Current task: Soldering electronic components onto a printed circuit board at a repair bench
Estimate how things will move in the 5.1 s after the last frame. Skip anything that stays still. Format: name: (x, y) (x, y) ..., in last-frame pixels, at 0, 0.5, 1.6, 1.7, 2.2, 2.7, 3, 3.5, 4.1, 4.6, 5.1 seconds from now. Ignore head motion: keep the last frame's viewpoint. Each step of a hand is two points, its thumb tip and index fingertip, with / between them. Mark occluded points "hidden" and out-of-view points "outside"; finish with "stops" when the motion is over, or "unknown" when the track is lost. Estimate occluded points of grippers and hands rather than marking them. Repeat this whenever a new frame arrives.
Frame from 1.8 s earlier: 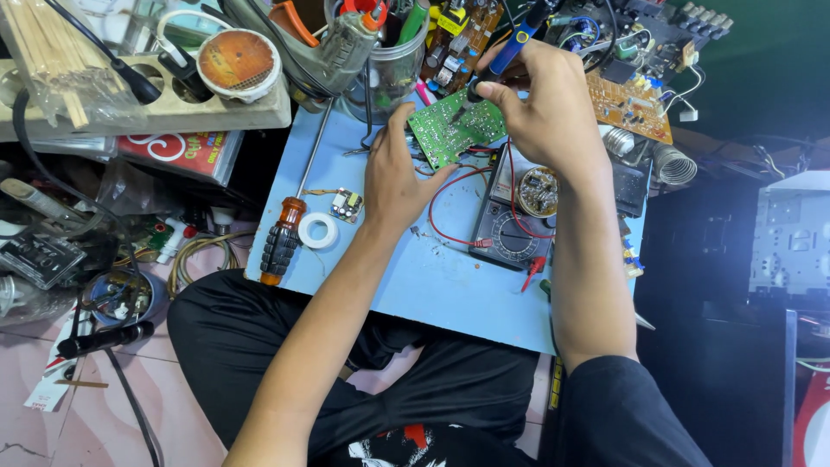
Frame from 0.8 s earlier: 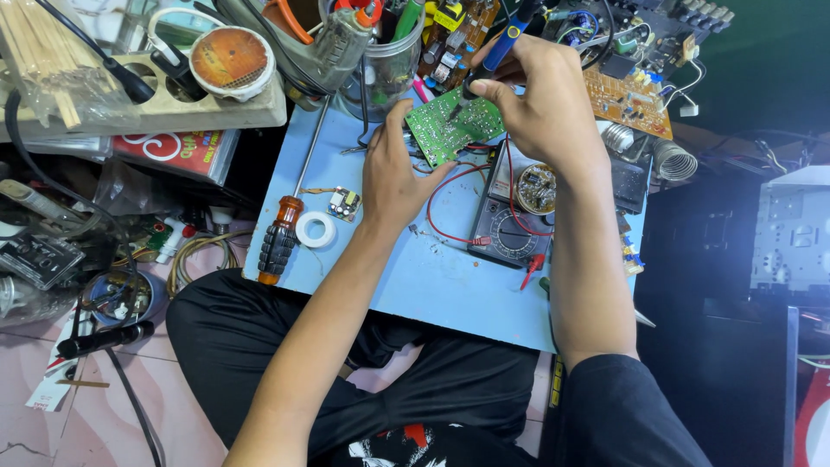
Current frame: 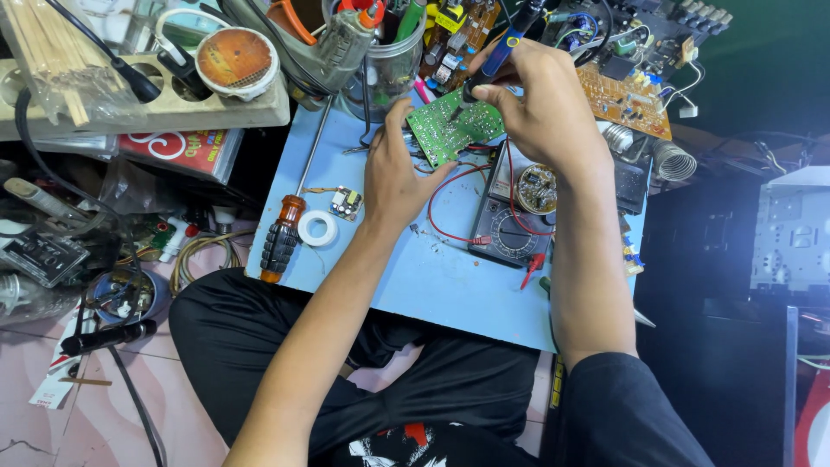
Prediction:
right hand: (476, 90)/(474, 75) (468, 83)/(477, 70) (476, 88)/(475, 73) (473, 87)/(475, 70) (477, 95)/(472, 77) (487, 81)/(488, 66) (483, 80)/(484, 65) (485, 79)/(483, 64) (482, 80)/(483, 66) (479, 79)/(482, 64) (456, 80)/(467, 70)

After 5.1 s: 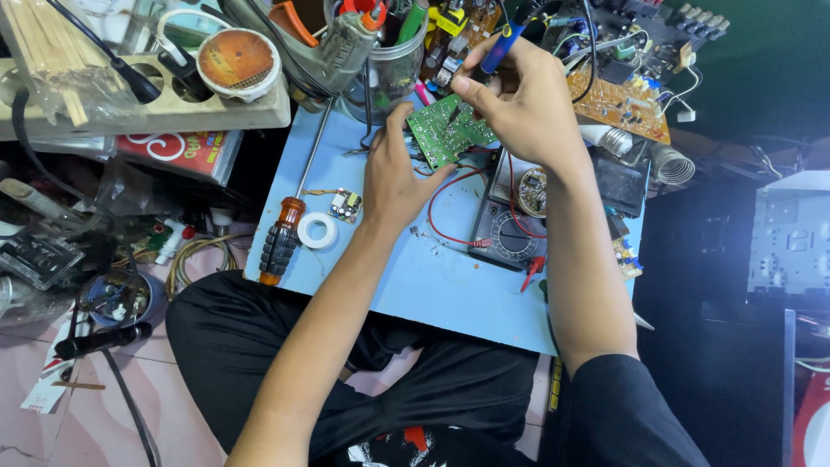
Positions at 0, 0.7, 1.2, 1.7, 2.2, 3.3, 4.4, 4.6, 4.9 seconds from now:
blue soldering iron: (497, 53) (484, 57) (482, 62) (486, 61) (487, 56) (489, 56) (517, 43) stops
left hand: (452, 168)/(410, 106) (452, 169)/(410, 105) (454, 167)/(411, 106) (453, 169)/(409, 107) (451, 168)/(415, 112) (452, 167)/(408, 109) (455, 165)/(430, 120) (454, 168)/(422, 116) (456, 171)/(418, 114)
right hand: (458, 82)/(469, 72) (452, 66)/(460, 78) (448, 73)/(452, 90) (453, 70)/(452, 87) (454, 67)/(453, 86) (454, 68)/(454, 83) (479, 45)/(469, 79) stops

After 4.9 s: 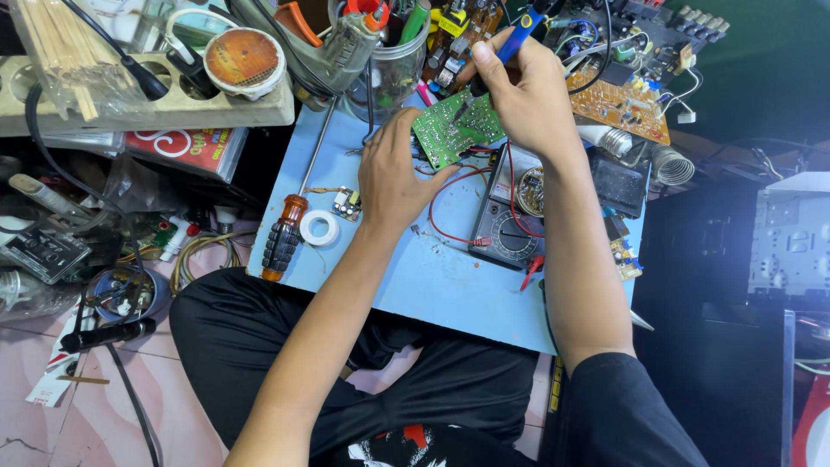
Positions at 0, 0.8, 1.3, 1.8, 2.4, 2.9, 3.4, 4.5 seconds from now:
blue soldering iron: (514, 42) (512, 33) (510, 40) (515, 42) (532, 41) (522, 44) (523, 44) (513, 42)
right hand: (477, 45)/(468, 74) (484, 55)/(500, 53) (479, 68)/(489, 65) (483, 69)/(494, 67) (503, 67)/(509, 60) (497, 70)/(502, 64) (498, 70)/(501, 62) (487, 75)/(502, 64)

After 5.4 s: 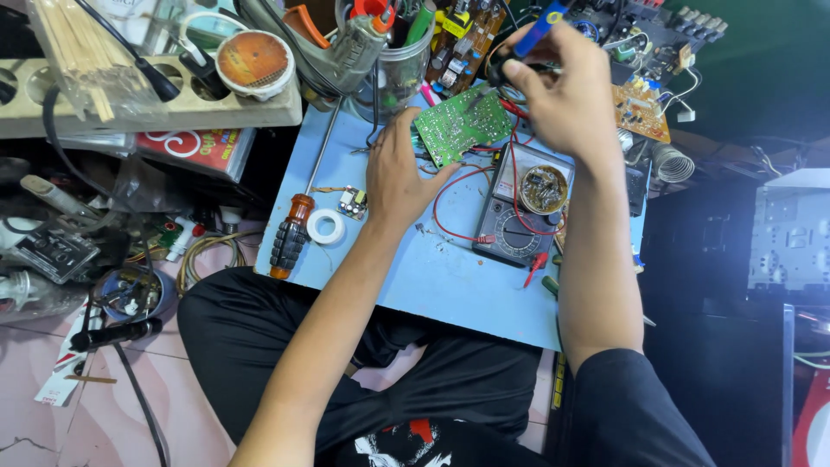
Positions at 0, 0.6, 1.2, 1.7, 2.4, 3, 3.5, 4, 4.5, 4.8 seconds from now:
blue soldering iron: (533, 35) (732, 91) (725, 172) (701, 182) (676, 166) stops
clear-handled tester screwdriver: hidden hidden hidden hidden hidden hidden hidden hidden (371, 138) (370, 163)
left hand: (457, 164)/(418, 113) (454, 162)/(418, 111) (456, 164)/(418, 112) (456, 166)/(416, 112) (455, 165)/(417, 112) (455, 169)/(420, 108) (410, 158)/(418, 113) (406, 143)/(429, 121) (417, 148)/(419, 110) (412, 153)/(427, 117)
right hand: (510, 63)/(511, 46) (710, 119)/(709, 100) (707, 185)/(707, 171) (687, 177)/(680, 165) (669, 169)/(703, 160) (655, 213)/(721, 196) (495, 140)/(490, 147) (494, 79)/(512, 113) (527, 101)/(514, 115) (477, 88)/(510, 121)

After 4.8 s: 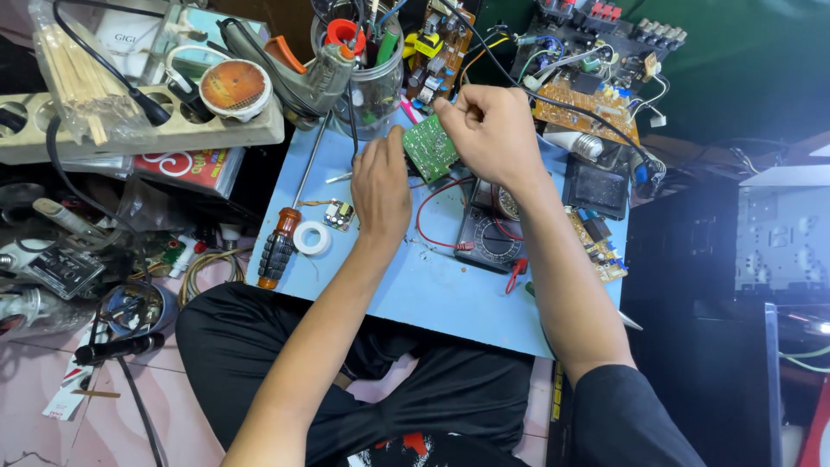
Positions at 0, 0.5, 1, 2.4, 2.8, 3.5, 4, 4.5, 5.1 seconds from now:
green circuit board: (434, 145) (439, 145) (428, 155) (453, 140) (451, 144) (441, 143) (458, 130) (447, 129) (443, 134)
clear-handled tester screwdriver: (348, 176) (343, 171) (344, 178) (500, 64) (505, 59) (461, 79) (480, 51) (462, 55) (467, 54)
left hand: (389, 166)/(400, 131) (389, 144)/(401, 135) (402, 169)/(399, 138) (458, 165)/(438, 112) (452, 188)/(435, 118) (444, 177)/(421, 116) (456, 167)/(439, 106) (448, 167)/(426, 108) (442, 174)/(419, 108)
right hand: (439, 102)/(471, 132) (440, 116)/(431, 107) (424, 133)/(419, 118) (495, 68)/(506, 49) (485, 68)/(493, 54) (440, 81)/(470, 73) (467, 57)/(494, 57) (451, 63)/(470, 29) (453, 58)/(477, 18)

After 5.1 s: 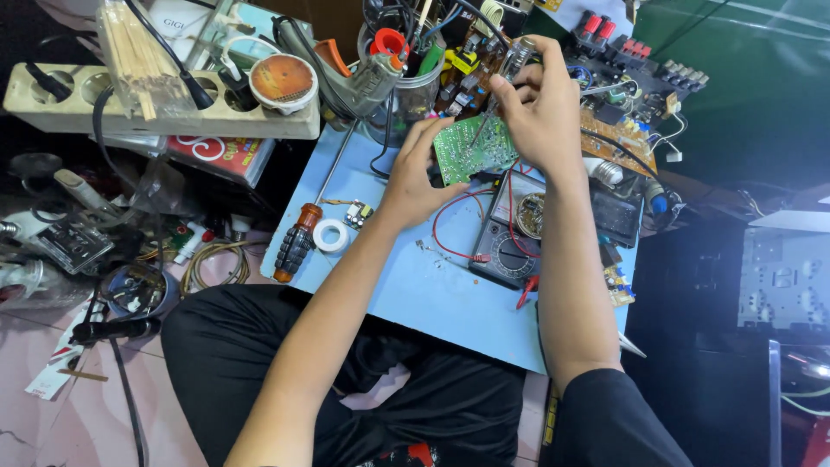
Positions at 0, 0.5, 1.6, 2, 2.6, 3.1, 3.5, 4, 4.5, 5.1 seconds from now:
clear-handled tester screwdriver: (506, 75) (515, 69) (485, 91) (479, 95) (486, 98) (483, 96) (480, 97) (486, 98) (491, 95) (493, 99)
left hand: (468, 187)/(454, 121) (470, 186)/(451, 122) (466, 189)/(442, 130) (466, 188)/(442, 128) (466, 188)/(442, 128) (467, 188)/(443, 128) (466, 188)/(453, 139) (465, 188)/(449, 135) stops
right hand: (494, 77)/(521, 43) (506, 71)/(524, 33) (473, 97)/(499, 101) (468, 100)/(499, 104) (475, 101)/(502, 108) (475, 100)/(504, 106) (474, 117)/(503, 106) (466, 120)/(506, 107) (479, 111)/(511, 105) (483, 118)/(491, 104)

